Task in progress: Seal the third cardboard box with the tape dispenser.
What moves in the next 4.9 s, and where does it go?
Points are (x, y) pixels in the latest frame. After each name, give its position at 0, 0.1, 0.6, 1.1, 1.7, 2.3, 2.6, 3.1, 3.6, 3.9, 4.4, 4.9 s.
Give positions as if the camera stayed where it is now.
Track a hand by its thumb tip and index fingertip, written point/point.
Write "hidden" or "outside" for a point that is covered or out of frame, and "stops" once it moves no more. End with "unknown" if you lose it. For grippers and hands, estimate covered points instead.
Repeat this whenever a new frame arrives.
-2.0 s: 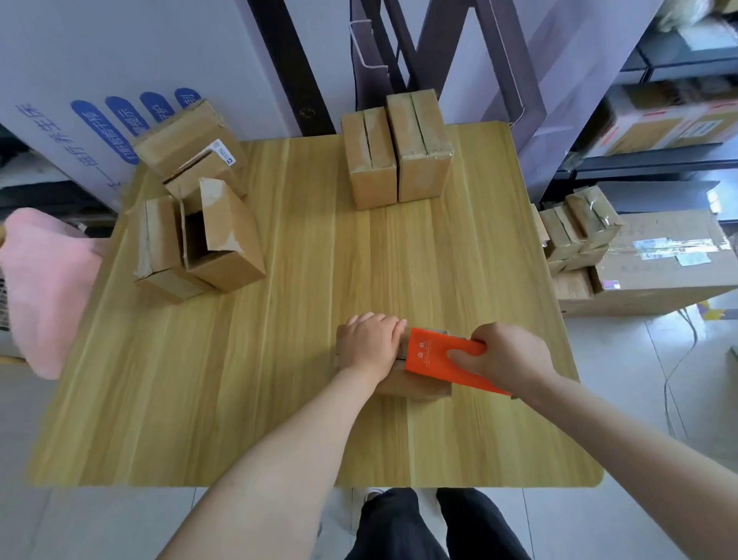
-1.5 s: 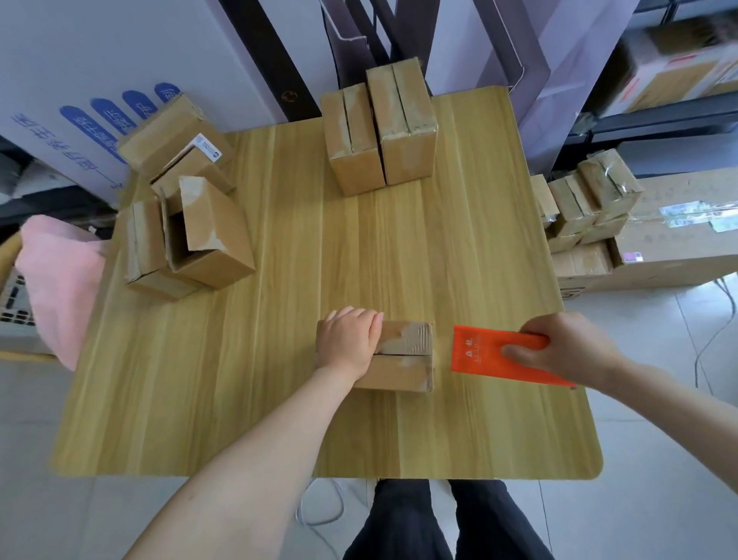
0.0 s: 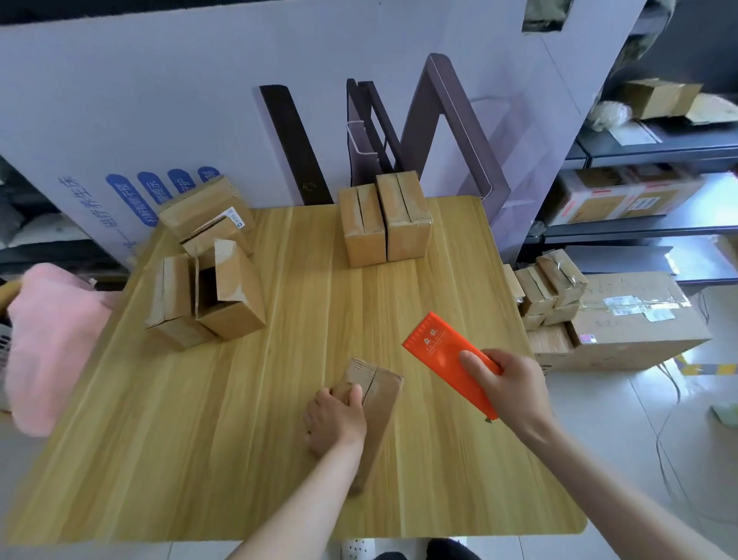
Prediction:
orange tape dispenser: (454, 364) (445, 364) (432, 344) (438, 339) (445, 361) (439, 359) (421, 359) (458, 381) (448, 387) (443, 385) (437, 380) (434, 366)
small taped cardboard box: (364, 420) (367, 428) (359, 432) (359, 432) (359, 432) (359, 432) (359, 432) (359, 432) (359, 432) (359, 432) (369, 429) (377, 428)
left hand: (354, 388)/(329, 395) (352, 386)/(328, 382) (367, 299)/(387, 306) (370, 285)/(396, 302) (393, 309)/(406, 318) (388, 318)/(386, 323) (358, 322)/(362, 313) (337, 344)/(332, 349) (344, 355)/(339, 361) (343, 363)/(344, 369) (360, 379)/(339, 371) (361, 378)/(363, 393)
right hand: (463, 354)/(468, 373) (456, 357)/(458, 373) (445, 337)/(443, 350) (449, 334)/(453, 351) (456, 354)/(455, 366) (454, 352)/(446, 361) (432, 358)/(435, 363) (454, 365)/(478, 384) (443, 372)/(465, 382) (440, 372)/(463, 380) (435, 366)/(458, 376) (426, 352)/(432, 360)

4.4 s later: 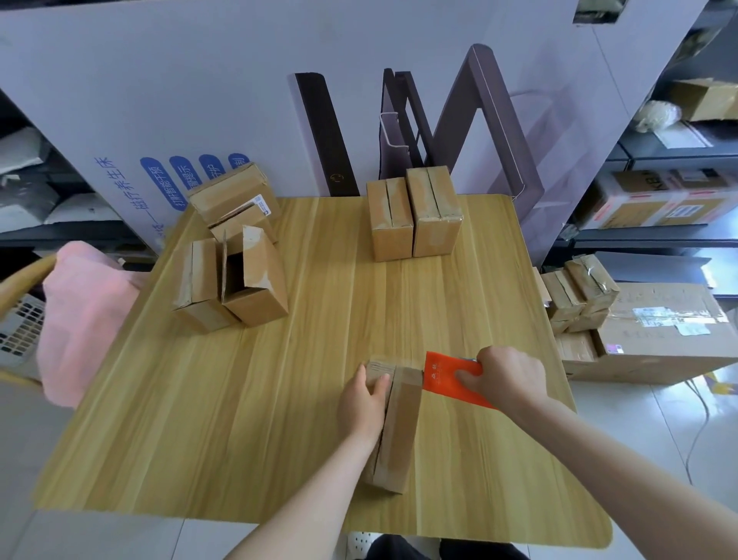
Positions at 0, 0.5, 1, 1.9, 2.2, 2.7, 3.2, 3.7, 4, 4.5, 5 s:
orange tape dispenser: (464, 380) (461, 366) (462, 359) (455, 371) (456, 371) (455, 374) (455, 373) (449, 372) (506, 366) (472, 382) (453, 345)
small taped cardboard box: (391, 425) (399, 424) (426, 405) (433, 411) (432, 408) (424, 404) (422, 403) (423, 414) (434, 420) (389, 434) (382, 435)
left hand: (382, 373)/(360, 364) (383, 373)/(385, 388) (389, 368)/(392, 375) (409, 359)/(412, 352) (411, 358)/(418, 333) (384, 374)/(362, 354) (379, 380)/(372, 368) (376, 406)/(360, 378) (439, 387)/(452, 359) (384, 398)/(370, 381) (391, 303)/(403, 299)
right hand: (462, 365)/(486, 378) (453, 350)/(460, 359) (470, 338)/(482, 377) (469, 344)/(473, 377) (470, 343)/(472, 377) (467, 342)/(473, 377) (468, 343)/(471, 376) (464, 343)/(462, 379) (532, 347)/(519, 379) (486, 365)/(483, 393) (467, 337)/(464, 354)

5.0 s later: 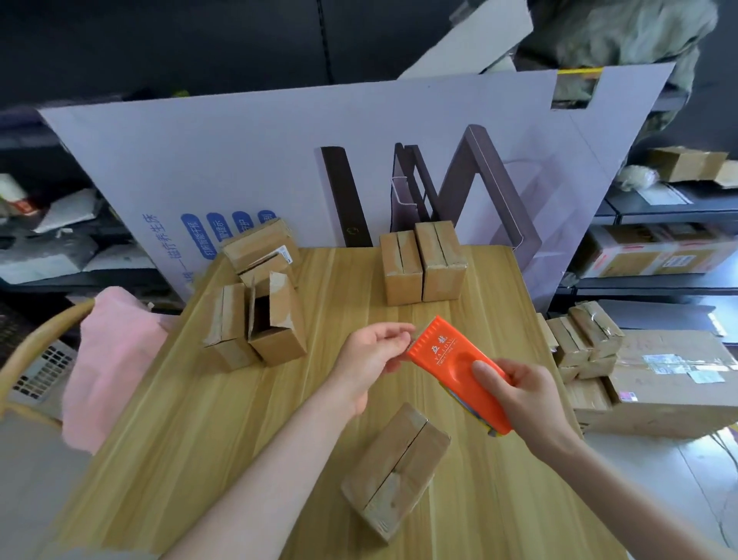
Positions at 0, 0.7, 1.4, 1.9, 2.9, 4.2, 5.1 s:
orange tape dispenser: (461, 373) (462, 370) (509, 475) (493, 463) (549, 458) (493, 413) (489, 412)
small taped cardboard box: (397, 471) (397, 471) (397, 471) (397, 471) (406, 466) (463, 462) (454, 458)
left hand: (406, 335)/(416, 332) (370, 324)/(380, 315) (405, 396)/(409, 398) (400, 395)/(398, 393) (409, 407)/(390, 393) (428, 410)/(438, 390) (432, 413)/(399, 398)
right hand: (474, 365)/(472, 381) (471, 364)/(479, 380) (511, 459)/(525, 484) (497, 450)/(517, 477) (517, 443)/(529, 450) (517, 392)/(512, 424) (509, 390)/(502, 420)

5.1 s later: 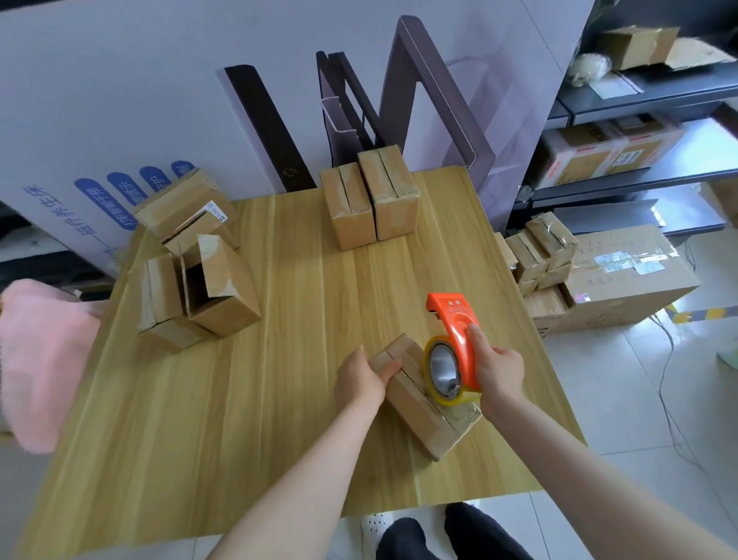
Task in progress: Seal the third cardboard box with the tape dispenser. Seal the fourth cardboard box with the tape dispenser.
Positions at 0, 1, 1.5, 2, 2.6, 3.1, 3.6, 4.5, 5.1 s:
orange tape dispenser: (453, 349) (446, 320) (463, 295) (406, 268) (363, 248) (322, 253) (326, 259) (459, 295) (440, 300)
small taped cardboard box: (424, 396) (413, 367) (372, 337) (306, 271) (308, 202) (309, 210) stops
small cardboard box with torn flap: (220, 286) (220, 286) (220, 286) (220, 286) (220, 286) (220, 286) (229, 289) (377, 361) (376, 356)
left hand: (398, 357)/(364, 347) (374, 379)/(368, 400) (367, 361)/(373, 370) (311, 283)/(313, 292) (304, 210)/(307, 222) (233, 246)/(213, 224) (243, 264)/(200, 248) (387, 378)/(409, 335) (380, 259)/(382, 279)
right hand: (471, 323)/(466, 354) (458, 297)/(459, 332) (476, 272)/(474, 303) (417, 245)/(418, 276) (375, 228)/(371, 258) (330, 235)/(331, 260) (334, 239)/(335, 264) (467, 273)/(466, 300) (447, 278)/(452, 304)

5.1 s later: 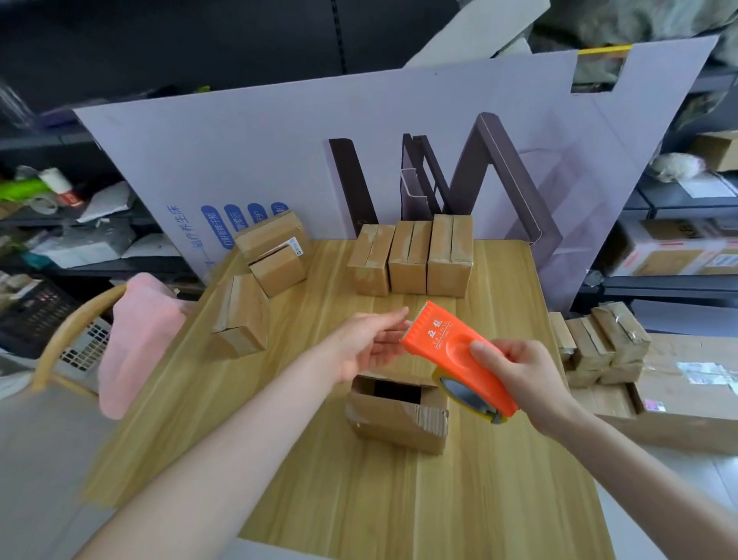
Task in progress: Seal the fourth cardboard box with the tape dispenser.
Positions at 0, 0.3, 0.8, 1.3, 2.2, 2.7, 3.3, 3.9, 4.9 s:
orange tape dispenser: (460, 361) (430, 353) (402, 339) (459, 375) (443, 395) (453, 383) (455, 404) (450, 399) (448, 399)
small cardboard box with torn flap: (398, 412) (398, 412) (398, 412) (398, 412) (398, 412) (398, 412) (398, 412) (398, 412) (406, 399)
left hand: (412, 313)/(412, 331) (382, 320)/(383, 320) (359, 316)/(368, 311) (304, 330)/(304, 334) (301, 359)/(300, 368) (302, 326)/(301, 337) (335, 326)/(333, 335) (353, 350)/(353, 359) (377, 352)/(382, 361)
right hand: (468, 342)/(471, 367) (437, 339)/(442, 358) (406, 331)/(414, 342) (456, 359)/(471, 376) (429, 377)/(452, 394) (447, 362)/(467, 387) (449, 384)/(472, 412) (450, 385)/(468, 406) (445, 387)/(462, 403)

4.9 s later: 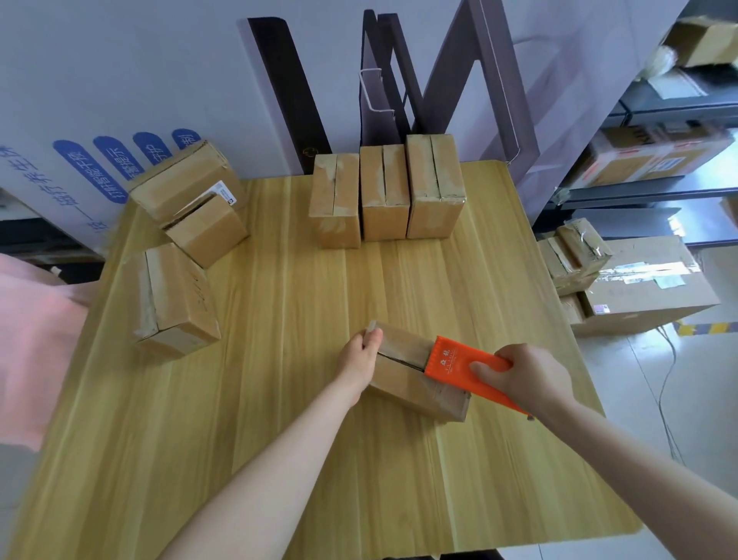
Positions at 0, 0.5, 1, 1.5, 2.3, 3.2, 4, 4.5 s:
orange tape dispenser: (479, 374) (449, 380) (509, 410) (492, 402) (507, 376) (529, 357) (503, 363) (561, 416)
small cardboard box with torn flap: (416, 373) (388, 389) (395, 384) (394, 385) (391, 391) (412, 445) stops
left hand: (377, 327)/(379, 333) (393, 339)/(388, 350) (394, 335)/(383, 354) (394, 336)/(383, 352) (402, 365)/(369, 360) (438, 308)/(453, 300) (412, 308)/(428, 305) (373, 312)/(374, 314)
right hand: (475, 362)/(495, 376) (448, 368)/(469, 379) (508, 400)/(530, 415) (485, 383)/(514, 394) (512, 356)/(536, 394) (554, 349)/(537, 359) (520, 359)/(525, 377) (567, 401)/(586, 431)

